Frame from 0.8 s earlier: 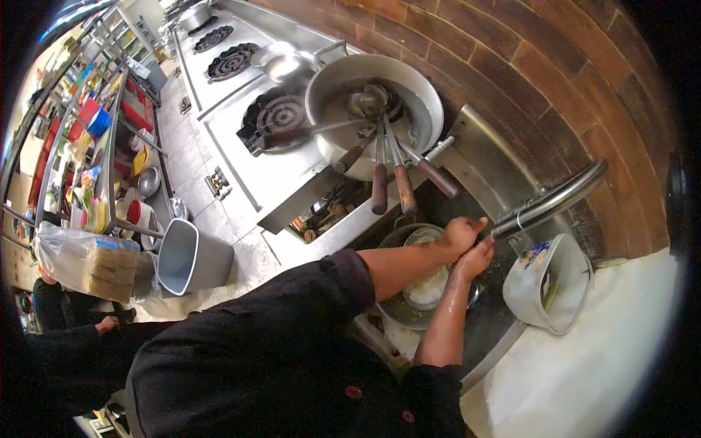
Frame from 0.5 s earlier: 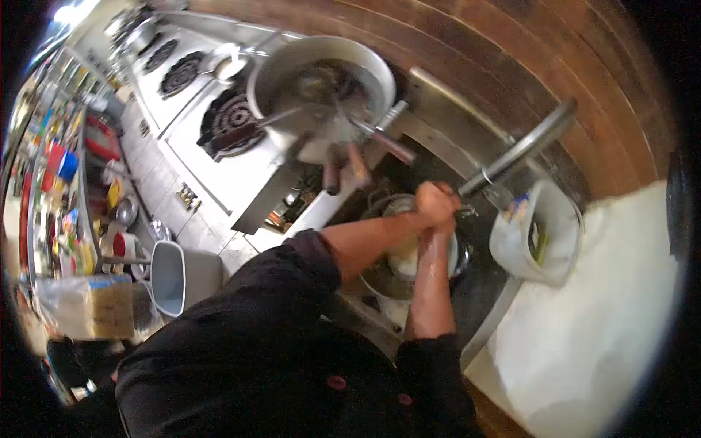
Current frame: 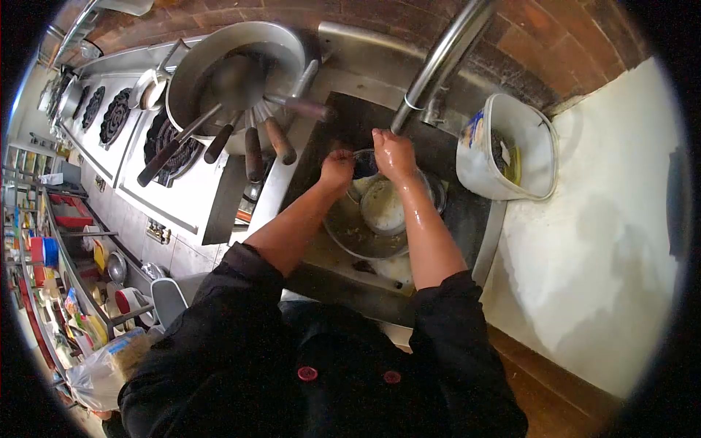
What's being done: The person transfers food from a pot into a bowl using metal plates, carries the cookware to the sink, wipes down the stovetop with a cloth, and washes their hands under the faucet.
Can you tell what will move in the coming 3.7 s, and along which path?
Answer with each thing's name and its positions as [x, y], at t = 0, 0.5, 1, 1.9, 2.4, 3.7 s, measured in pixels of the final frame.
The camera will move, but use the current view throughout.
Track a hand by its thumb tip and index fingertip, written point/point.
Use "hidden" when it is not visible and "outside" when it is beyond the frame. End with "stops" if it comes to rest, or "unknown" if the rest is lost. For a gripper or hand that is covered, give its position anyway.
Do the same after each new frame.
small dark blue cloth: [360, 163] [377, 155] [398, 152] hidden hidden hidden
left hand: [352, 156]/[350, 150] [388, 163]/[381, 147] [393, 151]/[386, 144] [410, 132]/[403, 132] [400, 128]/[388, 138] [404, 139]/[390, 146]
right hand: [372, 131]/[380, 140] [371, 136]/[376, 134] [425, 162]/[422, 160] [413, 132]/[394, 128] [403, 134]/[390, 135] [393, 126]/[373, 117]

